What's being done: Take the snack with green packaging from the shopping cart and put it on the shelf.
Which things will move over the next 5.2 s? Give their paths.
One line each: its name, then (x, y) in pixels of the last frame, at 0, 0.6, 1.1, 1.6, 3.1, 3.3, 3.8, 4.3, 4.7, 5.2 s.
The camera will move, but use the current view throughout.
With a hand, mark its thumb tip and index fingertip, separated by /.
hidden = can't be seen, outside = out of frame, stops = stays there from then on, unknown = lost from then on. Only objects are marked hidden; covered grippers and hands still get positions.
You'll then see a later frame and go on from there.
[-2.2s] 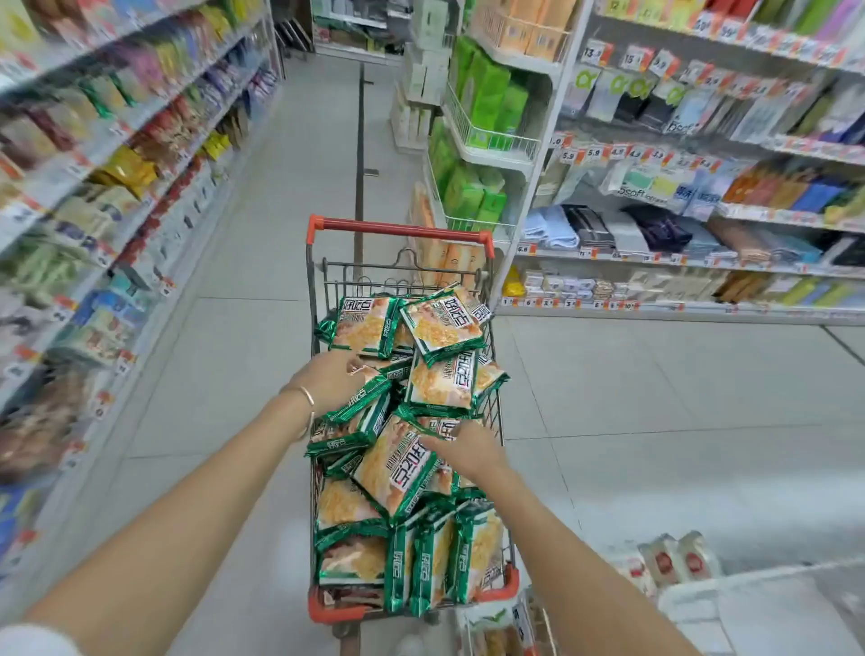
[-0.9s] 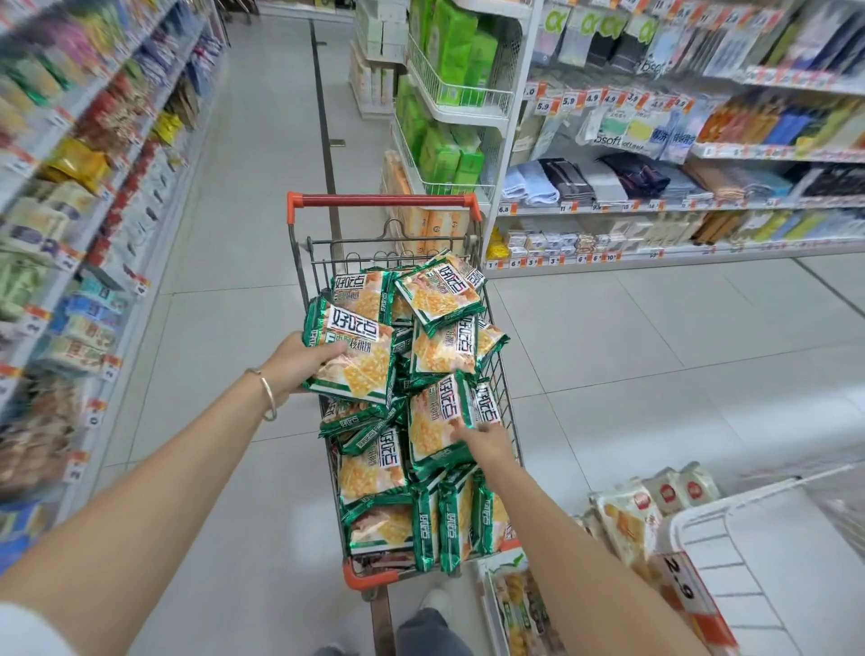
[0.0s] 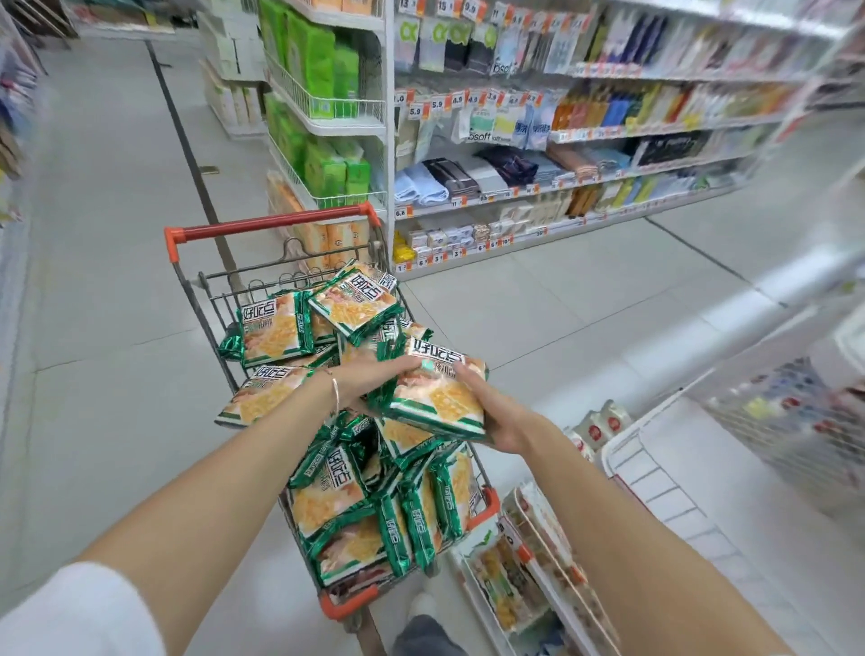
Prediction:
green snack packet: (422, 388) (732, 422) (770, 454) (740, 415) (755, 402) stops
green snack packet: (441, 388) (744, 434) (752, 478) (725, 430) (734, 421) stops
green snack packet: (354, 300) (354, 300) (354, 300) (354, 300) (354, 300) (354, 300) (349, 308) (334, 341) (272, 356) (296, 359)
green snack packet: (373, 349) (373, 349) (373, 349) (373, 349) (373, 349) (373, 349) (373, 349) (373, 349) (371, 356) (366, 316)
green snack packet: (406, 437) (406, 437) (406, 437) (406, 437) (406, 437) (405, 424) (411, 420) stops
green snack packet: (265, 394) (265, 394) (265, 394) (265, 394) (265, 394) (285, 387) (280, 393) (279, 403) stops
left hand: (430, 360)/(388, 356) (732, 434)/(727, 393) (738, 477)/(755, 398) (697, 444)/(749, 384) (364, 421)/(354, 399) (288, 424)/(282, 402) (264, 370)/(263, 363) (329, 322)/(289, 323) (260, 341)/(246, 350) (287, 328)/(256, 348)
right hand: (451, 368)/(439, 398) (753, 453)/(745, 435) (748, 490)/(795, 470) (715, 461)/(750, 429) (451, 439)/(458, 407) (412, 442)/(415, 415) (373, 289)/(400, 293) (355, 300)/(349, 301) (377, 369)/(403, 369) (389, 311)/(386, 320)

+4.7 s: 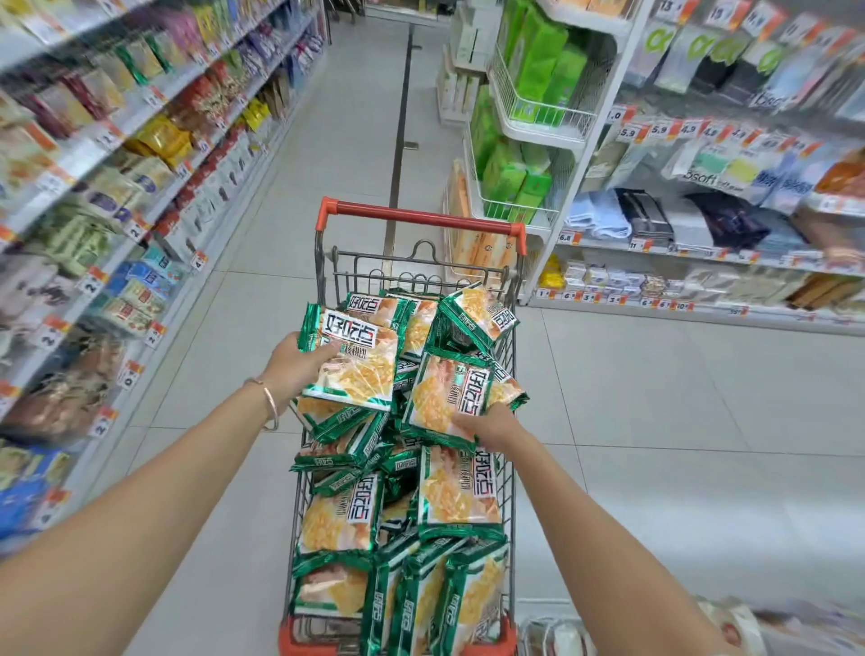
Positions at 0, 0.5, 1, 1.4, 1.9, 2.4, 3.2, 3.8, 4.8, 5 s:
green snack packet: (351, 358) (369, 374) (393, 419) (545, 545) outside outside outside outside stops
green snack packet: (449, 399) (452, 363) (422, 415) (572, 564) outside outside outside outside stops
green snack packet: (328, 417) (328, 417) (328, 417) (328, 417) (328, 417) (328, 417) (328, 417) (328, 417) (346, 403) (327, 404)
left hand: (341, 343)/(329, 344) (366, 344)/(340, 345) (412, 404)/(405, 417) (573, 551)/(564, 539) outside outside outside (550, 578)/(552, 497) (328, 399)/(332, 393) (365, 388)/(367, 384)
right hand: (449, 416)/(479, 426) (480, 368)/(478, 371) (448, 388)/(429, 409) (575, 567)/(571, 553) outside outside outside outside/(733, 651) (475, 501)/(494, 500) (495, 489)/(500, 509)

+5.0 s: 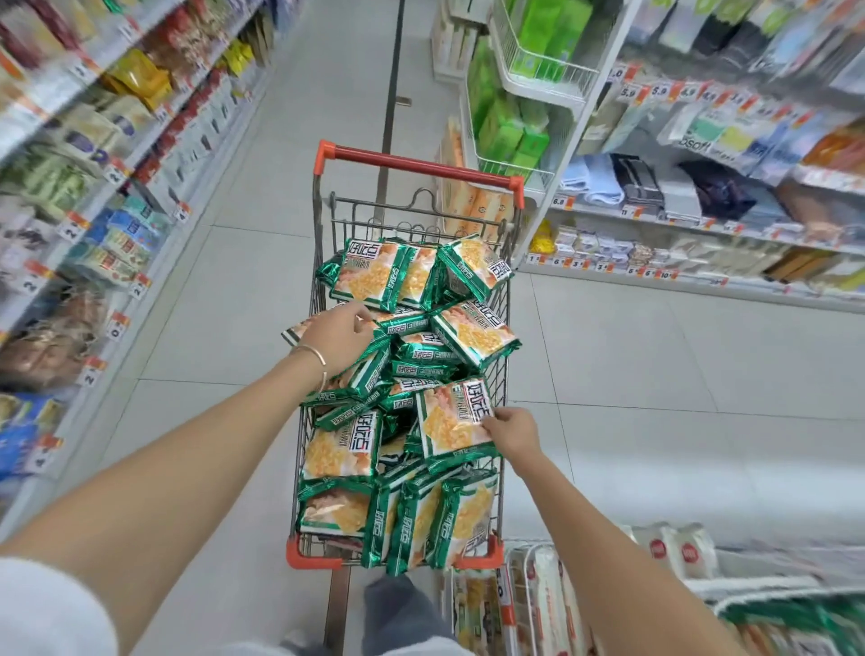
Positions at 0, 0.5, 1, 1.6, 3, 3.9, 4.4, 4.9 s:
green snack packet: (454, 419) (435, 392) (385, 376) (376, 347) (604, 535) outside outside outside
green snack packet: (461, 517) (461, 517) (457, 524) (476, 436) (634, 563) outside outside outside
left hand: (367, 325)/(369, 322) (437, 365)/(398, 345) (383, 349)/(346, 325) (371, 323)/(327, 313) (636, 545)/(580, 485) outside/(814, 642) outside/(836, 632) outside/(818, 619)
right hand: (487, 425)/(491, 442) (497, 405)/(488, 392) (475, 521)/(449, 472) (505, 413)/(506, 414) (647, 576)/(626, 578) outside outside outside

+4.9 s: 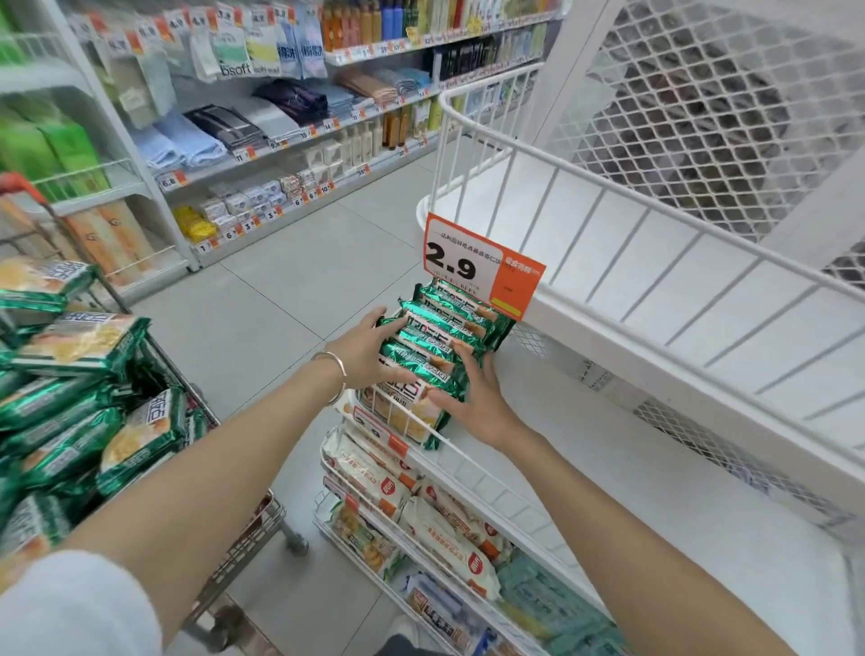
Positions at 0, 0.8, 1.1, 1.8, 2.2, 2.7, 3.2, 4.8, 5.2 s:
green snack packet: (78, 344) (78, 344) (78, 344) (85, 345) outside outside outside (239, 476) (539, 446)
green snack packet: (137, 439) (137, 439) (137, 439) (137, 439) (137, 439) (140, 440) (143, 402) (327, 415) (555, 415)
left hand: (417, 379)/(406, 316) (87, 428)/(78, 419) outside outside outside outside outside (262, 415)/(260, 411) (532, 420)/(499, 381)
right hand: (425, 393)/(454, 343) (208, 449)/(223, 403) (88, 484)/(103, 439) (97, 360)/(132, 363) (34, 370)/(64, 360) (139, 437)/(177, 430) (129, 379)/(144, 379) (315, 413)/(310, 430) (557, 443)/(553, 427)

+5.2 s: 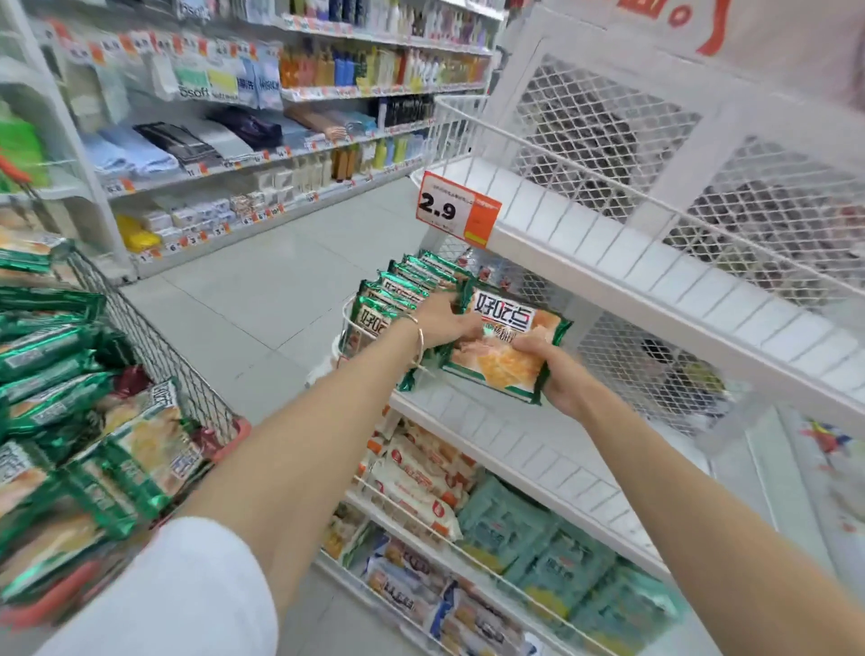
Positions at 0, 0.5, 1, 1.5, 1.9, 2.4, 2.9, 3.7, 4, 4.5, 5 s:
green snack packet: (497, 338) (498, 346) (499, 311) (499, 305) stops
green snack packet: (504, 344) (489, 376) (490, 333) (485, 329) (482, 327) stops
right hand: (508, 349)/(504, 343) (482, 390)/(494, 374) (482, 346)/(517, 317) (480, 353)/(520, 311) (486, 359)/(503, 313) (378, 348)/(387, 302) (98, 414)/(92, 360) (72, 337)/(61, 324) (86, 349)/(81, 339) (154, 428)/(124, 439) (142, 432)/(136, 422)

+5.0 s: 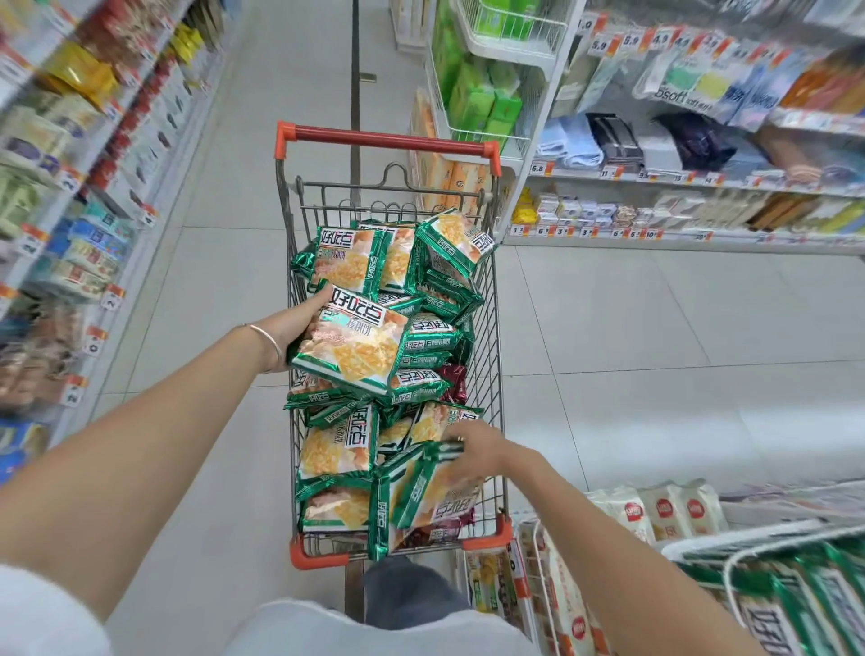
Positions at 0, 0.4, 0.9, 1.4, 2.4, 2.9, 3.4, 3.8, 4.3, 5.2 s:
green snack packet: (351, 339) (339, 324) (373, 334) (421, 435) outside outside outside outside outside hidden
green snack packet: (437, 487) (461, 337) (399, 312) (443, 432) outside outside outside outside outside hidden
green snack packet: (320, 390) (320, 390) (320, 390) (320, 390) (320, 390) (320, 390) (320, 390) (320, 390) (320, 390) (324, 370)
left hand: (341, 288)/(340, 330) (313, 289)/(333, 311) (381, 298)/(377, 321) (442, 407)/(434, 394) outside outside outside outside (670, 607)/(677, 529) (245, 405)/(238, 383)
right hand: (442, 482)/(444, 460) (475, 348)/(469, 348) (408, 331)/(409, 340) (454, 423)/(443, 438) outside outside outside outside outside (362, 365)/(384, 359)

